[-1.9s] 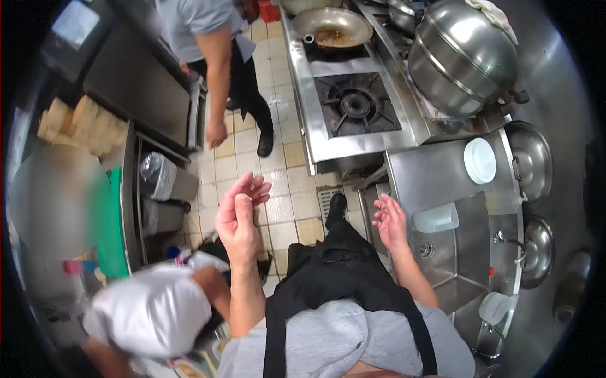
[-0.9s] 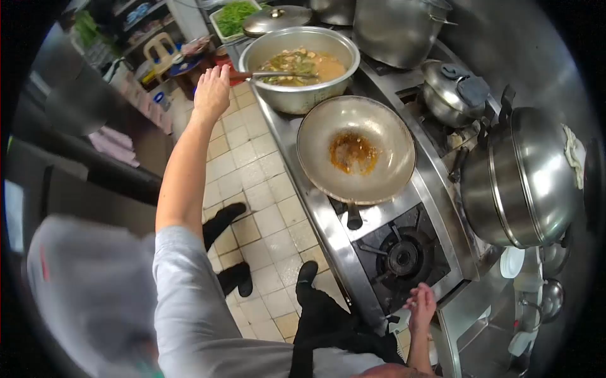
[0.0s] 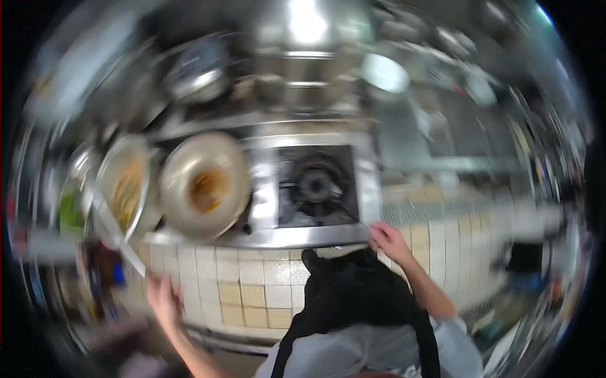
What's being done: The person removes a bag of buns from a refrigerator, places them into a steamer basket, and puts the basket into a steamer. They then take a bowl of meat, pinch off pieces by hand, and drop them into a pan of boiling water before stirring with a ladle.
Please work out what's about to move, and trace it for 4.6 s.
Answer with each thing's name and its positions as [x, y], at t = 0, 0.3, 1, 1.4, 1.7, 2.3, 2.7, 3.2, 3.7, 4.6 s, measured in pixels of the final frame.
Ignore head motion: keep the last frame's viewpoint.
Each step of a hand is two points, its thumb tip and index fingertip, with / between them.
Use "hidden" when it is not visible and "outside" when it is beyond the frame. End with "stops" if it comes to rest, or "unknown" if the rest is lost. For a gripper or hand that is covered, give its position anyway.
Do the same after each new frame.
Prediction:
long steel ladle with wooden handle: [116, 236] [208, 156] [502, 143] [525, 145] [521, 158] [523, 133] [523, 116] [506, 110] [516, 108] [511, 112]
chrome faucet handle: hidden [490, 94] [490, 94] [490, 94] [490, 94] [490, 94] [493, 95] [502, 90] [491, 93] [491, 94]
left hand: [167, 273]/[166, 276] [274, 268]/[264, 268] [491, 185]/[488, 180] [519, 161]/[517, 160] [518, 165]/[518, 166] [504, 112]/[503, 113] [495, 95]/[495, 96] [499, 103]/[499, 106] [489, 90]/[490, 91] [505, 122]/[503, 121]
right hand: [374, 233]/[371, 228] [410, 241]/[407, 234] [497, 215]/[494, 210] [518, 203]/[516, 201] [521, 197]/[522, 191] [518, 138]/[518, 138] [522, 125]/[521, 125] [505, 102]/[505, 102] [517, 111]/[516, 112] [516, 111]/[514, 110]

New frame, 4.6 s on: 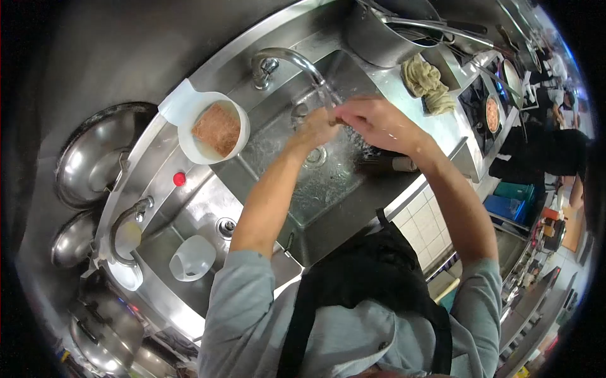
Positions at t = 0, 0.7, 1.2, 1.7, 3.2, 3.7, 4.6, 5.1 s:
long steel ladle with wooden handle: [331, 121] [349, 134] [385, 163] [397, 167] [376, 183] [402, 178] [459, 208] [473, 269]
chrome faucet handle: [270, 65] [270, 65] [270, 65] [270, 65] [270, 65] [270, 65] [271, 67] [252, 62]
left hand: [343, 122]/[342, 114] [339, 140]/[331, 132] [359, 133]/[359, 115] [319, 97]/[319, 103] [328, 100]/[329, 92] [335, 110]/[331, 99] [265, 56]/[274, 55] [257, 50]/[257, 51]
right hand: [347, 116]/[339, 112] [401, 149]/[398, 140] [407, 198]/[406, 189] [415, 205]/[414, 185] [393, 208]/[379, 202] [417, 228]/[407, 214] [453, 251]/[456, 240] [464, 276]/[464, 272]

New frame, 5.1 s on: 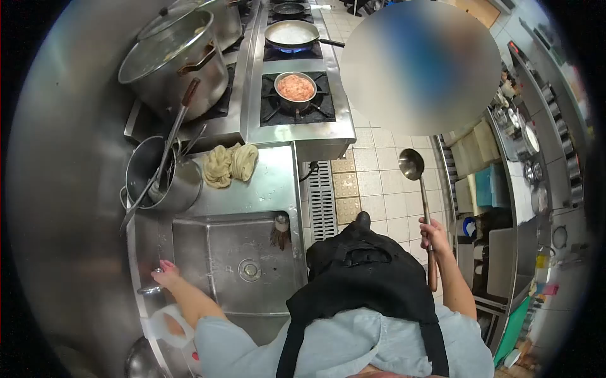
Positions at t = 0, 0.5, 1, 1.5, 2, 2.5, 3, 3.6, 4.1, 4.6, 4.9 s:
long steel ladle with wooden handle: [425, 208] [465, 134] [434, 122] [410, 44] [365, 21] [338, 17] [329, 19] stops
left hand: [151, 266]/[154, 263] [230, 257]/[228, 257] [346, 205]/[337, 205] [347, 124]/[340, 133] [373, 130]/[371, 142] [383, 153]/[381, 163] [386, 131]/[387, 143] [401, 115]/[401, 116] [397, 125]/[397, 125] [398, 122]/[397, 128] [397, 124]/[397, 123]
right hand: [423, 226]/[421, 220] [465, 153]/[459, 148] [437, 141]/[435, 142] [422, 64]/[420, 62] [383, 32]/[376, 32] [353, 23]/[348, 24] [345, 22]/[339, 21] [339, 18]/[334, 21] [344, 17]/[338, 21] stops

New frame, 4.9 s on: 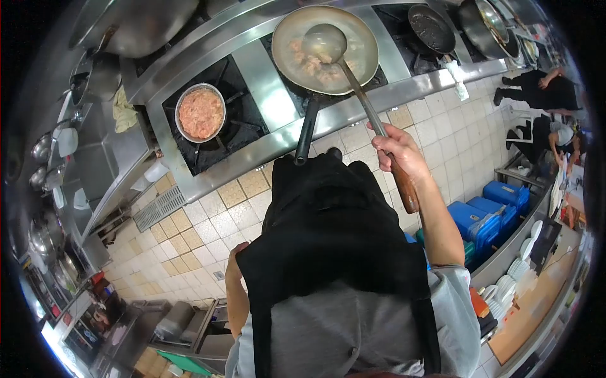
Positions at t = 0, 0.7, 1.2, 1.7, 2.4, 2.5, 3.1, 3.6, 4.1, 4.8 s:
long steel ladle with wooden handle: [365, 104] [368, 106] [367, 106] [367, 106] [364, 104] [365, 103] [388, 101] [371, 103] [374, 113] [376, 117]
right hand: [377, 140]/[369, 127] [376, 144]/[369, 129] [375, 145]/[369, 135] [375, 145]/[368, 131] [374, 146]/[367, 131] [373, 146]/[367, 132] [389, 143]/[392, 124] [378, 138]/[372, 126] [387, 151]/[378, 138] [390, 156]/[381, 143]

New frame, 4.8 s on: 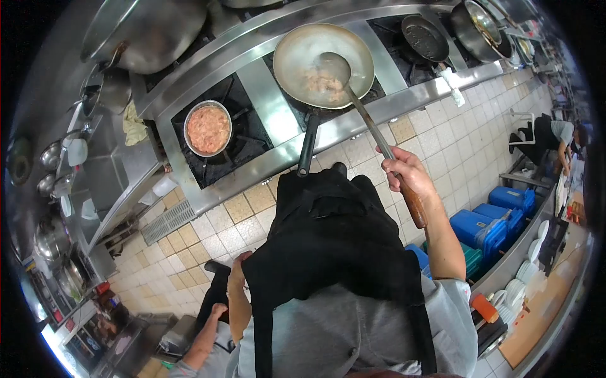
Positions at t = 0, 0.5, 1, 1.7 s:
long steel ladle with wooden handle: [371, 127] [371, 126] [370, 125] [380, 110]

